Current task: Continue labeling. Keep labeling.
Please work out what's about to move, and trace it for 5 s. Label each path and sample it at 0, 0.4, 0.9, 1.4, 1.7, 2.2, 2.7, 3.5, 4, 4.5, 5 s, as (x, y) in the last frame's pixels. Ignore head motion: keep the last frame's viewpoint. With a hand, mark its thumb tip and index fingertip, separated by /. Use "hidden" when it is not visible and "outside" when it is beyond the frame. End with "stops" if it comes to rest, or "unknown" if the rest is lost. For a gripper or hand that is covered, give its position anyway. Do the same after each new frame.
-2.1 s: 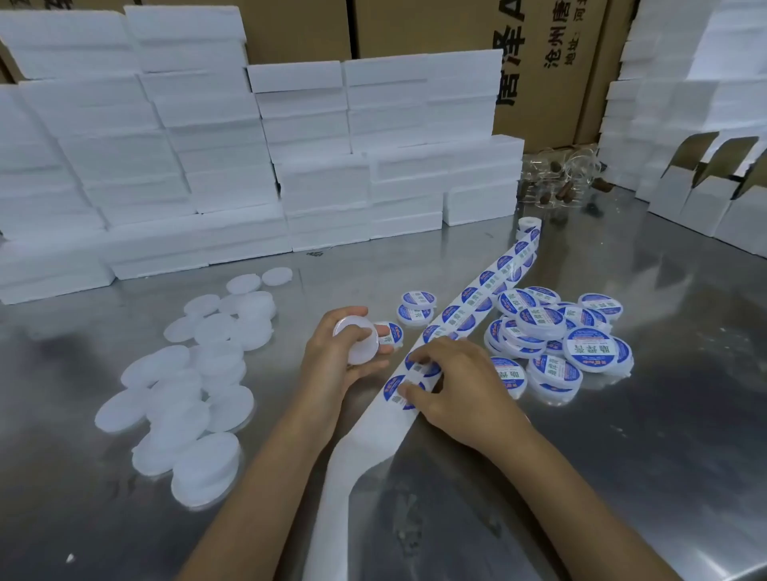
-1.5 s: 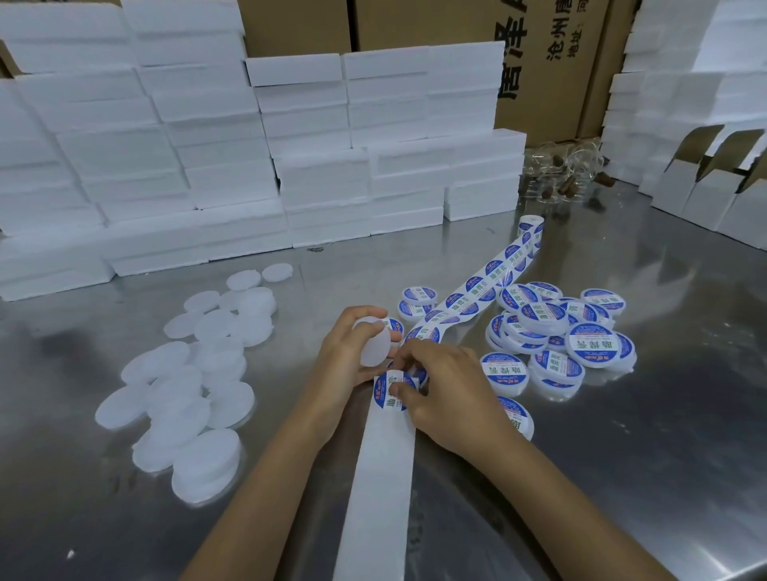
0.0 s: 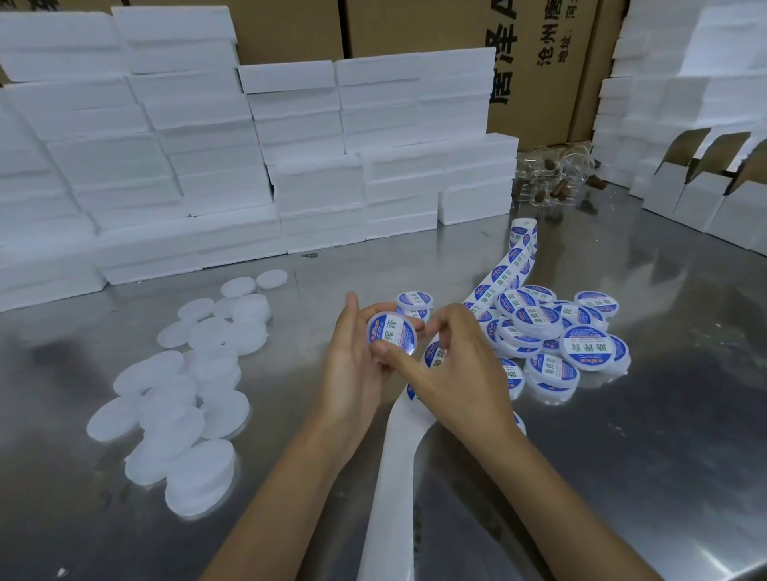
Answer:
small round white container: (391, 334) (402, 335) (396, 332) (409, 337) (392, 330) (405, 337) (391, 336) (564, 319) (553, 321) stops
small round white container: (251, 307) (251, 307) (251, 307) (251, 307) (251, 307) (251, 307) (251, 307) (251, 307) (251, 307) (253, 321) (312, 335)
left hand: (355, 295)/(403, 313) (400, 321)/(416, 309) (399, 330)/(387, 312) (409, 339)/(405, 308) (398, 328)/(375, 315) (399, 332)/(395, 308) (385, 320)/(378, 314) (337, 345)/(351, 329) (225, 350)/(224, 329) (220, 344)/(212, 328) (311, 329)/(307, 303)
right hand: (379, 344)/(422, 333) (421, 318)/(423, 353) (401, 331)/(434, 364) (431, 319)/(438, 353) (405, 329)/(428, 361) (430, 322)/(426, 354) (402, 335)/(427, 372) (529, 304)/(536, 349) (307, 318)/(306, 326) (260, 321)/(268, 316) (333, 348)/(323, 339)

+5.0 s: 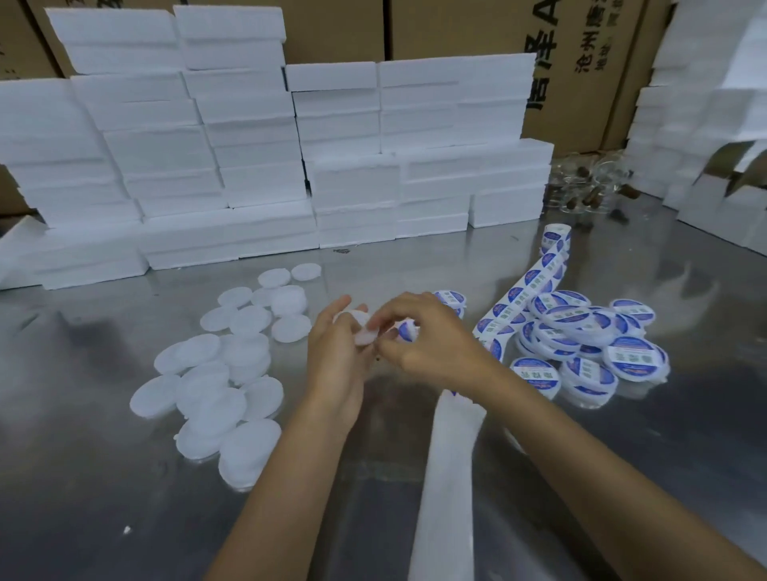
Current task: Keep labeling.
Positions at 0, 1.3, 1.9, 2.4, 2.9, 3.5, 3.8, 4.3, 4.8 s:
strip of blue round labels: (493, 340) (470, 347) (502, 336) stops
small round white container: (358, 326) (411, 339) (413, 331) (425, 332) (422, 327) (435, 330) (427, 334) (426, 324) (434, 336)
left hand: (356, 320)/(351, 295) (409, 320)/(425, 311) (375, 287)/(424, 306) (394, 287)/(435, 308) (388, 289)/(431, 306) (403, 290)/(453, 306) (402, 292)/(450, 306) (422, 312)/(434, 299) (422, 317)/(427, 313)
right hand: (379, 339)/(369, 330) (434, 398)/(441, 390) (424, 333)/(439, 318) (418, 335)/(432, 319) (409, 328)/(432, 334) (426, 317)/(449, 340) (447, 311)/(443, 340) (432, 320)/(451, 341) (448, 324)/(468, 368)

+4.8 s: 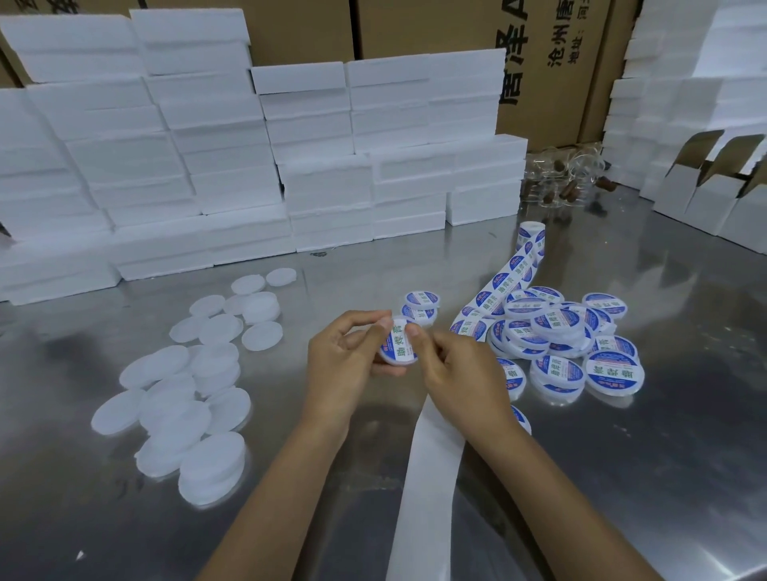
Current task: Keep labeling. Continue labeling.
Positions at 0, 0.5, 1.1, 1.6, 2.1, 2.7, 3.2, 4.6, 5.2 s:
strip of blue round labels: (470, 328) (470, 328) (470, 328) (470, 328) (470, 328) (424, 361) (423, 352) (472, 454) (472, 454)
small round white container: (399, 339) (562, 321) (544, 322) stops
small round white container: (261, 335) (261, 335) (261, 335) (252, 330) (340, 319) (352, 332) (366, 333) (399, 336) (397, 334)
left hand: (386, 321)/(391, 316) (355, 334)/(365, 319) (242, 340)/(240, 321) (243, 334)/(233, 316) (349, 313)/(352, 292) (372, 331)/(368, 306) (377, 328)/(379, 305) (367, 299)/(414, 311) (378, 299)/(413, 315)
right hand: (411, 326)/(434, 371) (563, 302)/(566, 350) (328, 326)/(316, 322) (277, 324)/(273, 326) (383, 307)/(377, 314) (404, 371)/(408, 347) (397, 377)/(402, 364) (399, 344)/(419, 327) (395, 341)/(433, 298)

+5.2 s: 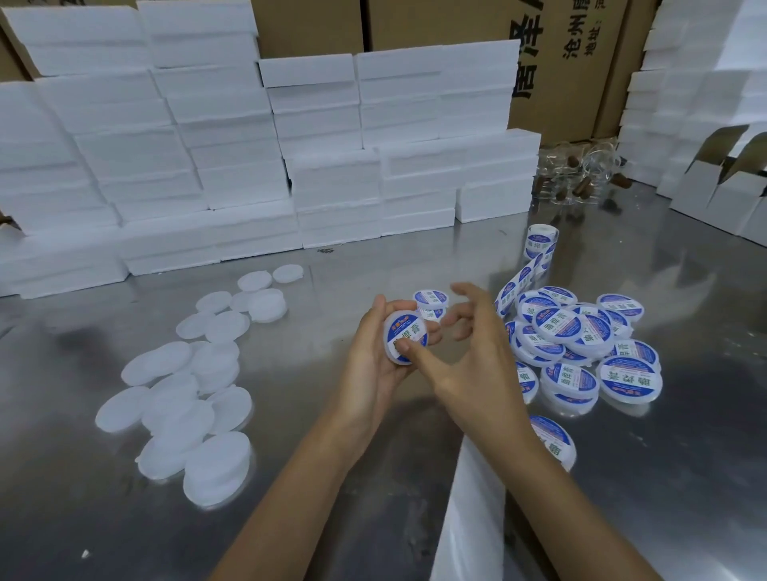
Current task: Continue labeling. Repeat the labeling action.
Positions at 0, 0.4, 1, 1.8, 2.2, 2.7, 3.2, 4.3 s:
small round white container: (405, 337) (409, 333) (421, 338) (409, 329) (403, 339) (529, 291) (547, 307) (565, 319)
small round white container: (266, 303) (266, 303) (266, 303) (266, 303) (266, 303) (266, 303) (266, 303) (269, 284)
left hand: (386, 300)/(422, 316) (375, 297)/(426, 311) (391, 302)/(441, 312) (410, 317)/(402, 309) (403, 309)/(393, 317) (397, 323)/(400, 302) (339, 341)/(355, 326) (251, 328)/(237, 312)
right hand: (402, 343)/(443, 299) (393, 339)/(440, 352) (407, 325)/(430, 352) (430, 317)/(443, 358) (418, 325)/(437, 363) (551, 284)/(546, 328) (543, 305)/(548, 339) (278, 286)/(267, 289)

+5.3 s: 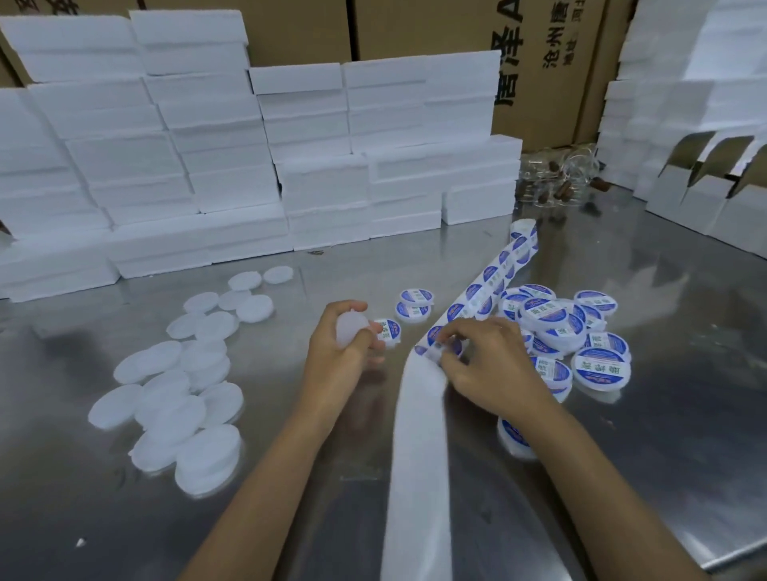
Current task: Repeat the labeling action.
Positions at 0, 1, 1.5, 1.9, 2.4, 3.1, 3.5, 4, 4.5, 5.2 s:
strip of blue round labels: (434, 347) (417, 366) (418, 368) (417, 371) (418, 357) (419, 350) (406, 356) (461, 313) stops
small round white container: (352, 329) (368, 336) (367, 338) (365, 338) (373, 336) (378, 334) (369, 339) (357, 329) (363, 319) (367, 316)
left hand: (370, 330)/(368, 309) (377, 329)/(385, 313) (385, 330)/(388, 314) (386, 329)/(386, 315) (403, 339)/(393, 314) (412, 352)/(397, 309) (400, 341)/(392, 322) (350, 294)/(365, 302) (318, 283)/(371, 294) (324, 285)/(371, 298)
right hand: (445, 351)/(437, 343) (399, 378)/(404, 362) (394, 379)/(407, 361) (407, 372)/(413, 363) (431, 340)/(428, 349) (419, 344)/(427, 334) (412, 374)/(422, 368) (427, 331)/(440, 320) (363, 320)/(380, 303) (343, 323)/(388, 322)

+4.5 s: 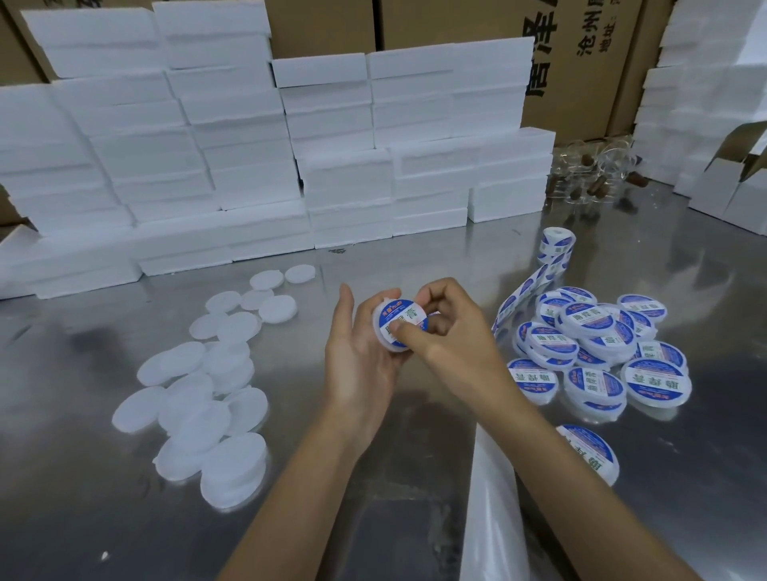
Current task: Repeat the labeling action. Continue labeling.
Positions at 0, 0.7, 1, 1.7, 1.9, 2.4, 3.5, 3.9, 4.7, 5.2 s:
strip of blue round labels: (502, 329) (502, 329) (502, 329) (502, 329) (502, 329) (502, 329) (502, 329) (502, 329) (502, 329) (528, 402)
small round white container: (398, 325) (402, 323) (411, 329) (410, 321) (417, 322) (410, 328) (538, 324) (582, 323) (582, 323) hidden
small round white container: (277, 309) (277, 309) (277, 309) (277, 309) (277, 309) (277, 309) (277, 309) (277, 309) (286, 293) (386, 341)
left hand: (348, 286)/(403, 296) (355, 287)/(404, 301) (375, 292)/(433, 305) (406, 304)/(422, 296) (420, 323)/(418, 292) (400, 305)/(394, 314) (339, 330)/(359, 325) (273, 330)/(268, 313) (285, 297)/(280, 296) (395, 336)/(398, 314)
right hand: (395, 326)/(415, 307) (377, 330)/(424, 329) (417, 300)/(431, 324) (423, 306)/(434, 343) (438, 304)/(436, 327) (410, 318)/(449, 355) (502, 296)/(522, 337) (319, 310)/(313, 301) (298, 290)/(298, 286) (524, 315)/(514, 305)

